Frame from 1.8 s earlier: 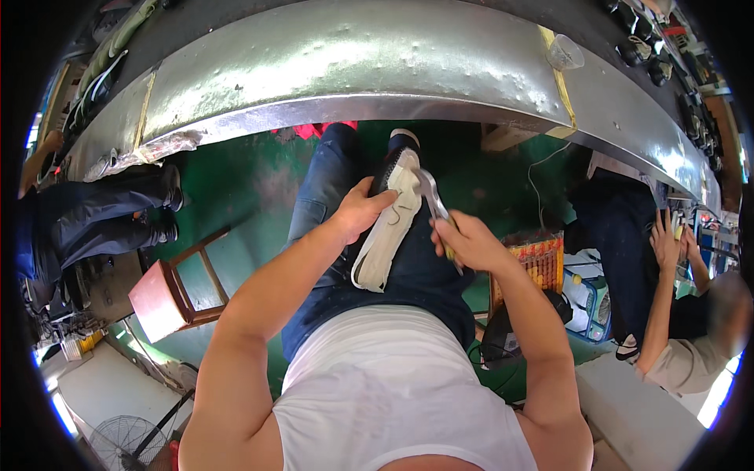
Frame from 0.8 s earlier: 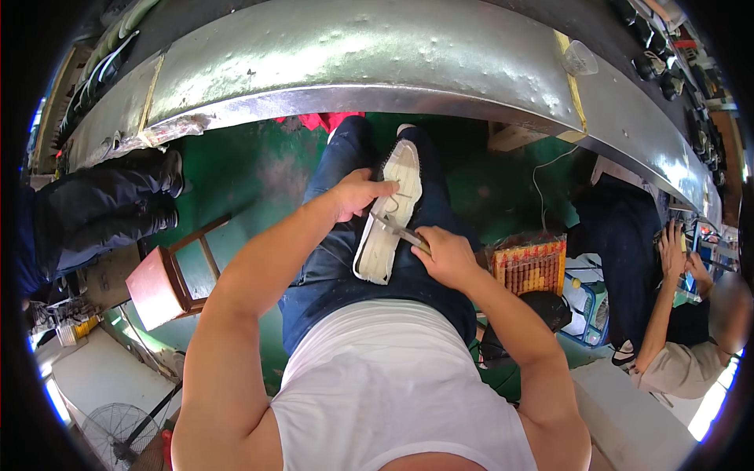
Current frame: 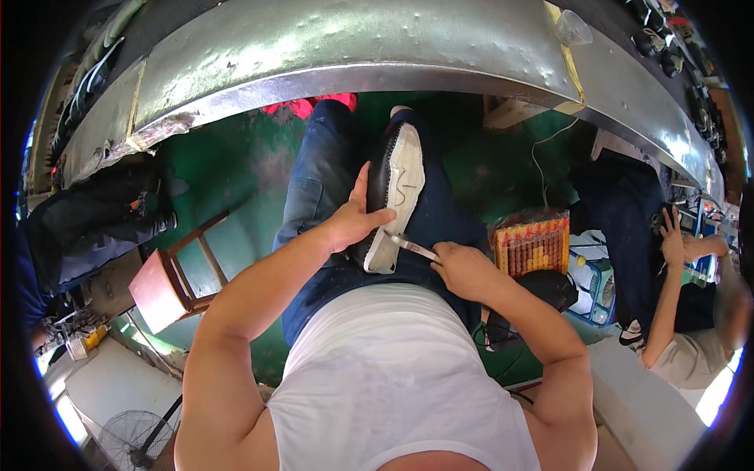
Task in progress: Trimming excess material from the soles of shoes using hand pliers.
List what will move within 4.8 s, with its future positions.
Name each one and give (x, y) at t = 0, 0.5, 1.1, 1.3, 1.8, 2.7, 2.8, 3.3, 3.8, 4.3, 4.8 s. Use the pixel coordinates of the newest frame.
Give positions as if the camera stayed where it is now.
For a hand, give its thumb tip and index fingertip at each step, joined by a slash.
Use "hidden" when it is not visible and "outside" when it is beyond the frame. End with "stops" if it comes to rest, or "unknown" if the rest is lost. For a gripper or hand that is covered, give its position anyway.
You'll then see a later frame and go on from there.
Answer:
metal lasting pliers: (417, 248) (426, 263) (409, 238) (412, 237) (485, 41) (522, 103) (528, 110) (542, 116) (521, 88) (486, 50) (486, 67)
black shoe with white sole: (394, 199) (397, 201) (395, 199) (388, 206) outside outside stops
black shoe with white sole: hidden hidden hidden hidden hidden outside outside outside outside outside (220, 51)
black shoe with white sole: hidden hidden hidden hidden hidden outside outside outside outside (179, 14) (174, 61)
left hand: (393, 216)/(367, 167) (390, 254)/(363, 202) (389, 257)/(359, 191) (379, 253)/(359, 196) outside outside outside outside outside (168, 57)/(148, 89) outside
right hand: (437, 265)/(444, 260) (444, 281)/(453, 284) (417, 249)/(430, 245) (423, 255)/(436, 248) (489, 66)/(511, 45) (519, 114)/(541, 91) (523, 120)/(549, 102) (534, 122)/(554, 106) (517, 95)/(536, 80) (500, 66)/(515, 45) (499, 96)/(515, 64)

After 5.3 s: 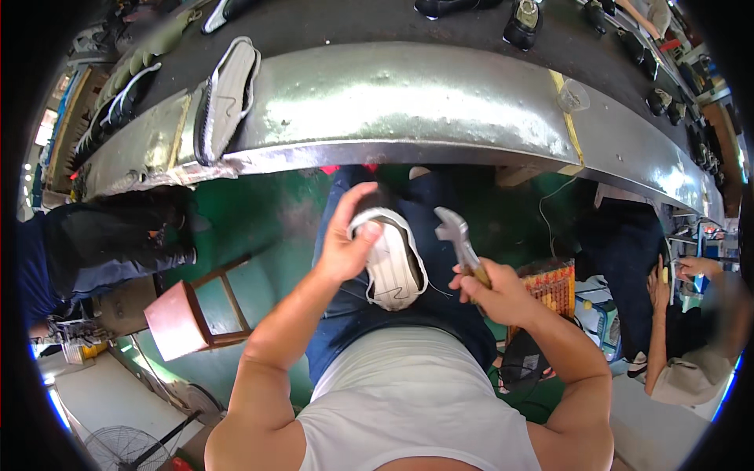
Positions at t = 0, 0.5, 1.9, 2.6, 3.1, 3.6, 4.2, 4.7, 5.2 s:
metal lasting pliers: (464, 250) (437, 256) (446, 263) (441, 275) (440, 263) (442, 247) (434, 225) (425, 259) (427, 286)
black shoe with white sole: (390, 252) (395, 259) (406, 249) (430, 252) (418, 243) (424, 241) (418, 239) (418, 246) (426, 247)
left hand: (381, 225)/(370, 184) (389, 227)/(391, 198) (386, 276)/(384, 233) (409, 286)/(397, 248) (387, 247)/(385, 236) (409, 260)/(407, 228) (423, 266)/(422, 229) (403, 276)/(385, 251) (415, 302)/(394, 242)
right hand: (462, 279)/(458, 272) (435, 278)/(429, 280) (431, 276)/(431, 262) (468, 283)/(462, 266) (459, 279)/(455, 257) (454, 262)/(462, 256) (437, 233)/(452, 231) (434, 277)/(449, 278) (434, 298)/(444, 295)

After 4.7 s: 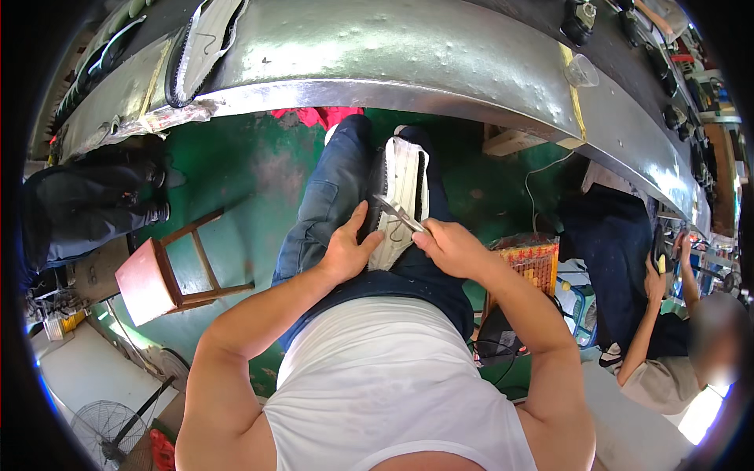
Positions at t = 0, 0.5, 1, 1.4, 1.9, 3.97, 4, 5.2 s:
metal lasting pliers: (405, 218) (405, 246) (459, 227) (426, 235) (409, 228) (405, 247) (404, 247) (411, 277)
black shoe with white sole: (398, 203) (408, 204) (400, 193) (396, 217) (395, 215) (397, 219) stops
left hand: (379, 234)/(362, 207) (392, 263)/(373, 197) (427, 154)/(407, 126) (369, 216)/(374, 206) (372, 198)/(385, 189) (398, 211)/(395, 181) (398, 211)/(396, 182) (393, 236)/(374, 199)
right hand: (414, 238)/(429, 240) (412, 261)/(422, 257) (448, 247)/(443, 239) (438, 260)/(435, 241) (417, 250)/(425, 244) (424, 268)/(425, 253) (422, 267)/(422, 250) (435, 290)/(439, 282)

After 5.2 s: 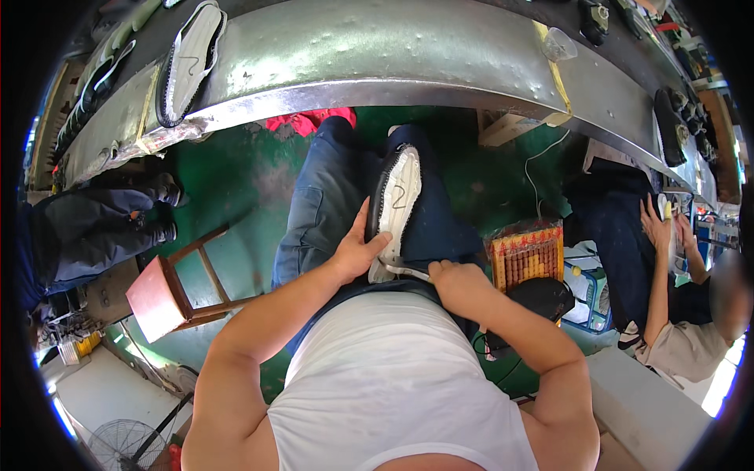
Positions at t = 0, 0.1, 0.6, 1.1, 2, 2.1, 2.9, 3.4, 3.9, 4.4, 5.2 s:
metal lasting pliers: (412, 273) (415, 271) (444, 191) (441, 195) (444, 195) (444, 192) (420, 171) (401, 200) (396, 194) (385, 179) (437, 230)
black shoe with white sole: (394, 212) (394, 214) (391, 212) (318, 11) outside outside hidden hidden hidden hidden hidden
black shoe with white sole: (190, 64) (190, 64) (190, 64) (190, 64) (199, 99) (275, 167) (368, 209) (371, 209) (367, 210) (362, 208) (394, 205)
left hand: (390, 234)/(369, 200) (386, 246)/(364, 208) (385, 250)/(362, 205) (275, 29)/(282, 17) (172, 33)/(202, 24) (226, 125)/(245, 83) (350, 178)/(350, 144) (352, 172)/(353, 142) (349, 177)/(348, 147) (343, 184)/(338, 160) (380, 248)/(372, 203)
right hand: (437, 284)/(441, 276) (438, 282)/(442, 276) (435, 199)/(430, 216) (445, 197)/(433, 210) (445, 196)/(435, 209) (436, 202)/(434, 208) (425, 200)/(414, 187) (404, 228)/(396, 229) (405, 210)/(412, 201) (380, 201)/(398, 197) (448, 260)/(449, 245)

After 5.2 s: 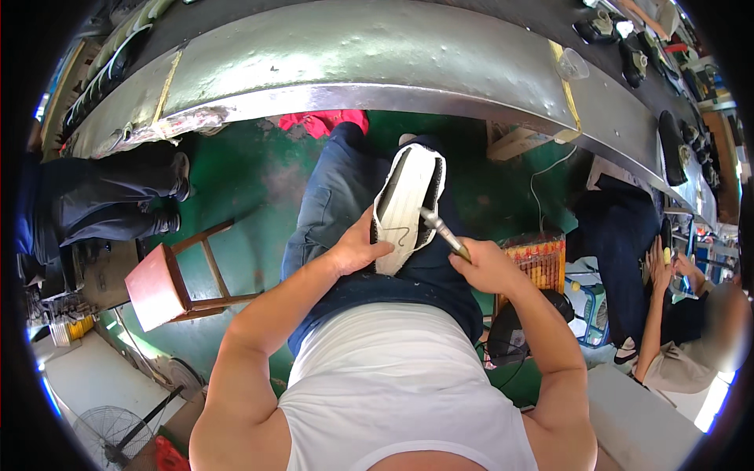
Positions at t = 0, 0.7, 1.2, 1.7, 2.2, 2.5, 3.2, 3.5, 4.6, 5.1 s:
metal lasting pliers: (448, 235) (423, 231) (430, 206) (423, 167) (413, 214) (430, 209) (454, 225) (437, 213) (441, 227) (438, 179)
left hand: (392, 249)/(386, 205) (375, 195)/(379, 194) (395, 209)/(399, 176) (404, 211)/(405, 176) (384, 223)/(370, 205) (398, 244)/(380, 193) (393, 201)/(388, 188) (399, 208)/(391, 216) (419, 184)/(415, 182) (427, 193)/(399, 181)
right hand: (457, 266)/(458, 251) (433, 252)/(438, 240) (439, 227)/(445, 219) (428, 184)/(439, 186) (421, 229)/(431, 234) (434, 227)/(437, 239) (455, 250)/(458, 246) (445, 236)/(452, 236) (447, 238)/(433, 250) (442, 198)/(453, 210)

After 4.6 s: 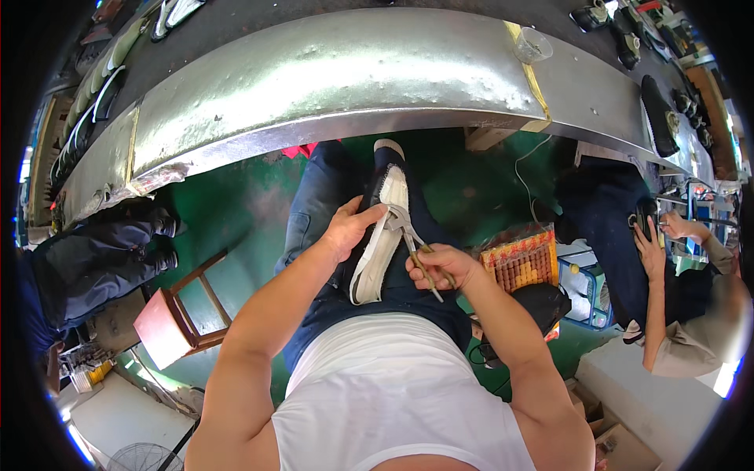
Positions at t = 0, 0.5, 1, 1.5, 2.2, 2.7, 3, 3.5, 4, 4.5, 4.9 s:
metal lasting pliers: (412, 243) (402, 194) (395, 249) (411, 254) (409, 276) (400, 295) (418, 288) (390, 251) (408, 250) (407, 209) (476, 138)
black shoe with white sole: (379, 233) (379, 236) (375, 233) (377, 232) (383, 235) (380, 233) (387, 232) (380, 229) (381, 230) (374, 229) (270, 146)
left hand: (384, 203)/(383, 197) (393, 210)/(368, 198) (385, 209)/(375, 205) (382, 231)/(371, 200) (385, 251)/(358, 204) (379, 263)/(350, 219) (380, 283)/(351, 230) (375, 280)/(350, 232) (376, 272)/(347, 226) (365, 259)/(345, 217) (215, 217)/(218, 149)
right hand: (420, 253)/(408, 266) (407, 214)/(424, 222) (417, 264)/(421, 249) (425, 272)/(432, 267) (426, 290)/(431, 282) (426, 302)/(431, 293) (435, 298)/(443, 299) (402, 274)/(418, 268) (418, 270)/(431, 267) (414, 229)/(419, 233) (467, 159)/(485, 133)

